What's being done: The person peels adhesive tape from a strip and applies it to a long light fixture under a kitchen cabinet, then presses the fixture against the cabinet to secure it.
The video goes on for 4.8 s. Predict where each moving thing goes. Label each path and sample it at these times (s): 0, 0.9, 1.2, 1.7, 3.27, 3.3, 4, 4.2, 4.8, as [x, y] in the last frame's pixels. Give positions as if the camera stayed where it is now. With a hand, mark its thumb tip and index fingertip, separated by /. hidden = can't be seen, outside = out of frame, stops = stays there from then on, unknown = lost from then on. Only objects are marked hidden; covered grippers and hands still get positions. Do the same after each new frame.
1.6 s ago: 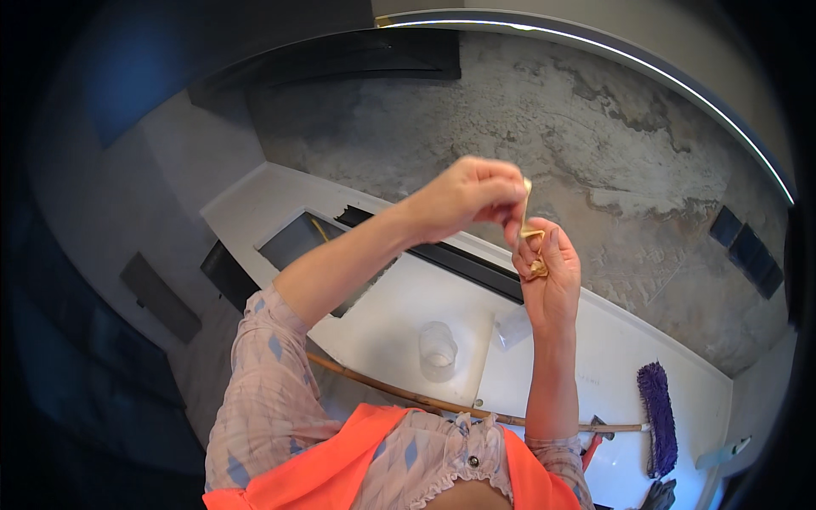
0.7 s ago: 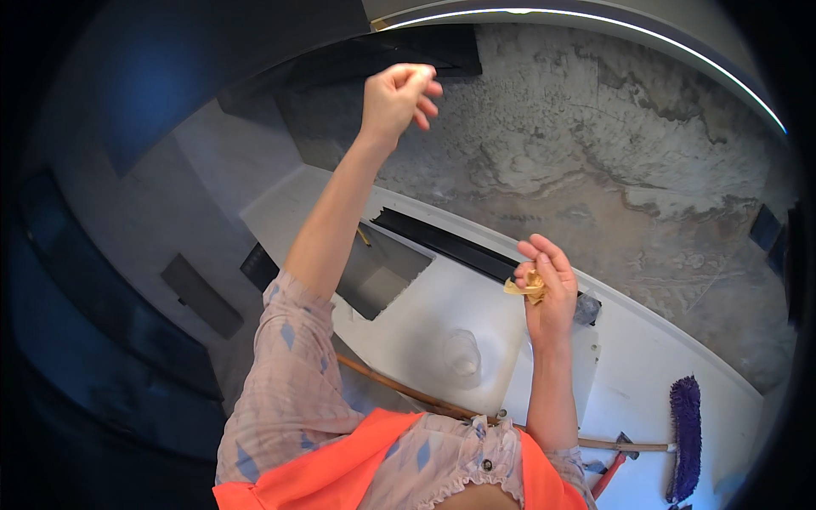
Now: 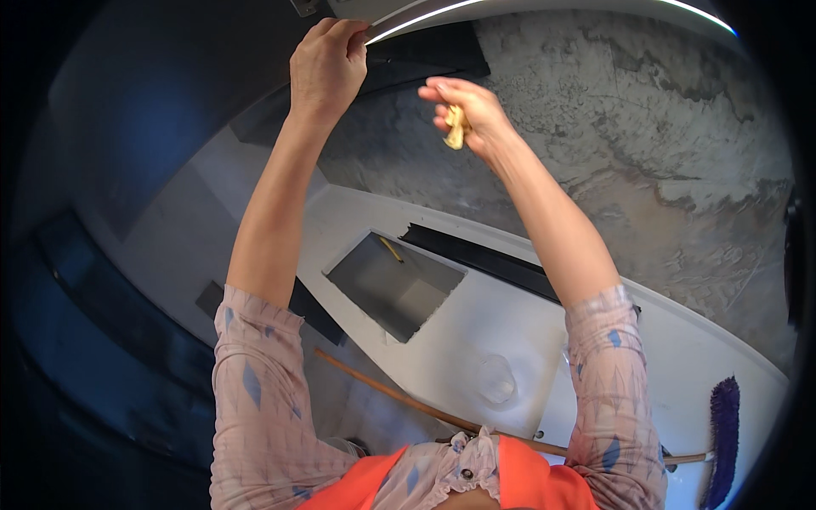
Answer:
crumpled wad of yellow tape: [455, 126] [430, 65] [428, 68] [430, 64] [411, 67] [409, 69] hidden hidden hidden
short strip of yellow tape: [362, 41] [362, 41] [362, 41] [362, 41] [362, 41] [362, 41] [388, 44] [383, 48] hidden
left hand: [360, 33]/[366, 22] [352, 35]/[363, 23] [351, 38]/[362, 26] [349, 36]/[361, 25] [350, 37]/[364, 23] [349, 37]/[364, 23] [356, 35]/[370, 21] [359, 33]/[374, 20] [347, 34]/[350, 30]
right hand: [443, 84]/[433, 85] [408, 35]/[401, 33] [406, 34]/[400, 35] [405, 35]/[400, 35] [404, 33]/[400, 43] [404, 35]/[399, 45] [389, 49]/[398, 58] [395, 60]/[400, 68] [350, 30]/[361, 32]

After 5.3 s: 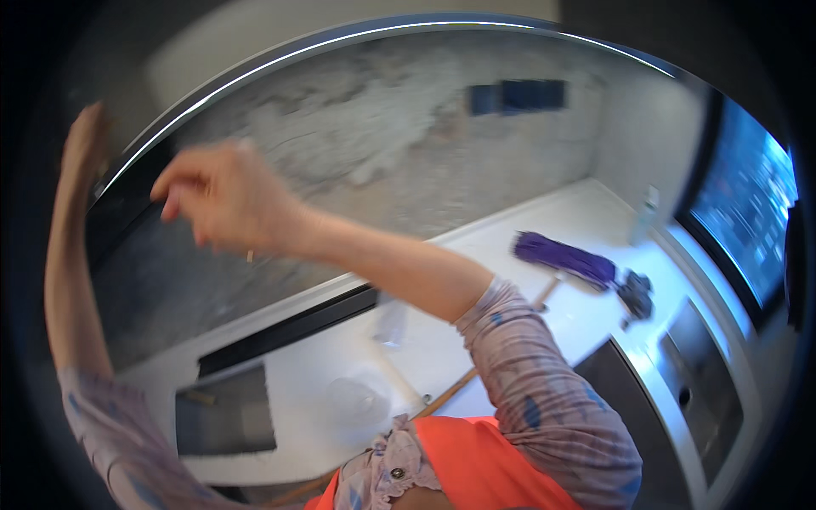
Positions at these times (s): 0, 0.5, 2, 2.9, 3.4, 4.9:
crumpled wad of yellow tape: hidden [342, 310] hidden [660, 129] [649, 77] [746, 146]
wide dark grey cabinet door: hidden hidden [618, 11] [618, 11] [618, 11] outside
dark grey cabinet door: hidden hidden [683, 65] [683, 65] [683, 65] [739, 106]
left hand: [115, 107]/[113, 114] [137, 75]/[136, 70] [636, 326]/[649, 314] [663, 91]/[666, 87] [655, 62]/[659, 61] [665, 71]/[669, 66]
right hand: [193, 181]/[178, 189] [319, 277]/[280, 264] [638, 287]/[624, 288] [663, 109]/[659, 104] [655, 62]/[651, 60] [753, 139]/[750, 131]

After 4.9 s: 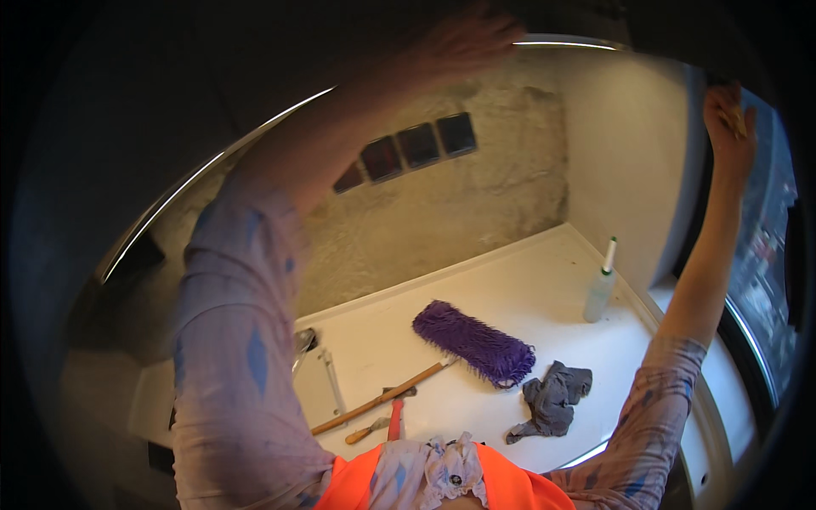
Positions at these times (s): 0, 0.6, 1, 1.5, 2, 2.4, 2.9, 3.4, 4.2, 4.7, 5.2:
crumpled wad of yellow tape: [733, 122] [565, 148] [516, 115] [501, 89] [521, 78] [538, 69] [559, 58] [512, 76] [502, 81] hidden hidden
wide dark grey cabinet door: [255, 57] [78, 121] [97, 144] [163, 119] stops
dark grey cabinet door: [701, 45] [688, 25] stops
left hand: [490, 45]/[500, 32] outside unknown
right hand: [745, 103]/[731, 86] [580, 97]/[562, 98] [494, 71]/[492, 67] [491, 54]/[493, 50] [479, 43]/[497, 42] [499, 36]/[500, 35] [533, 23]/[536, 21] [492, 53]/[505, 52] [499, 45]/[506, 50] [506, 41]/[516, 44] [498, 41]/[518, 42]

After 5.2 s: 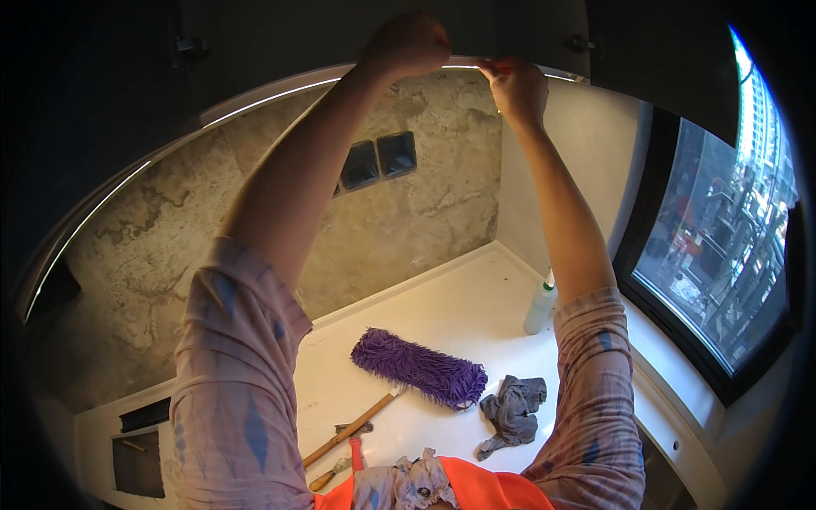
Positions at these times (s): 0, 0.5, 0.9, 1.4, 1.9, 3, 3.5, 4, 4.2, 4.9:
strip of yellow tape: [485, 69] [482, 69] [480, 69] [477, 72] [467, 81] hidden hidden hidden hidden hidden
right hand: [477, 64]/[494, 68] [478, 67]/[488, 67] [478, 66]/[487, 65] [484, 65]/[483, 70] [479, 93]/[473, 99] [489, 59]/[490, 54] [502, 46]/[498, 46] [497, 54]/[497, 53] [496, 54]/[494, 53] [490, 43]/[484, 44]

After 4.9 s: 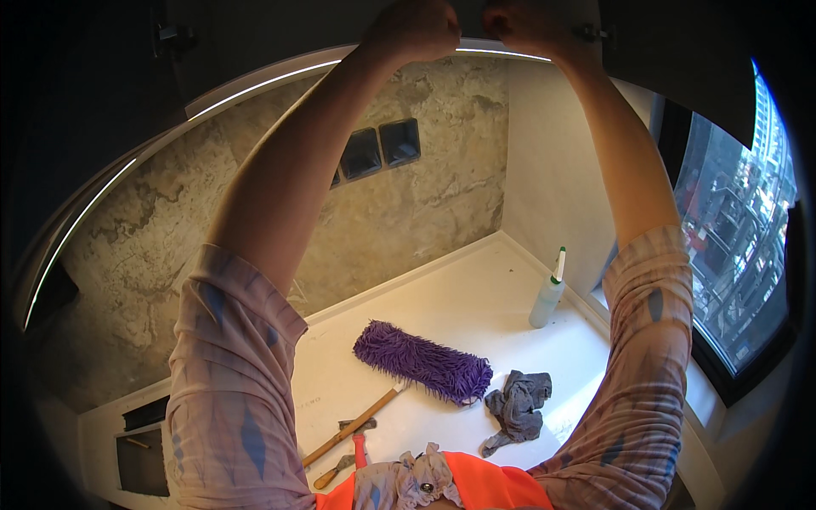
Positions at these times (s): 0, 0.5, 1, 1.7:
left hand: [448, 29]/[452, 36] [449, 28]/[452, 37] [448, 30]/[452, 38] [541, 65]/[538, 60]
right hand: [501, 27]/[495, 28] [478, 16]/[476, 14] outside [550, 161]/[542, 155]

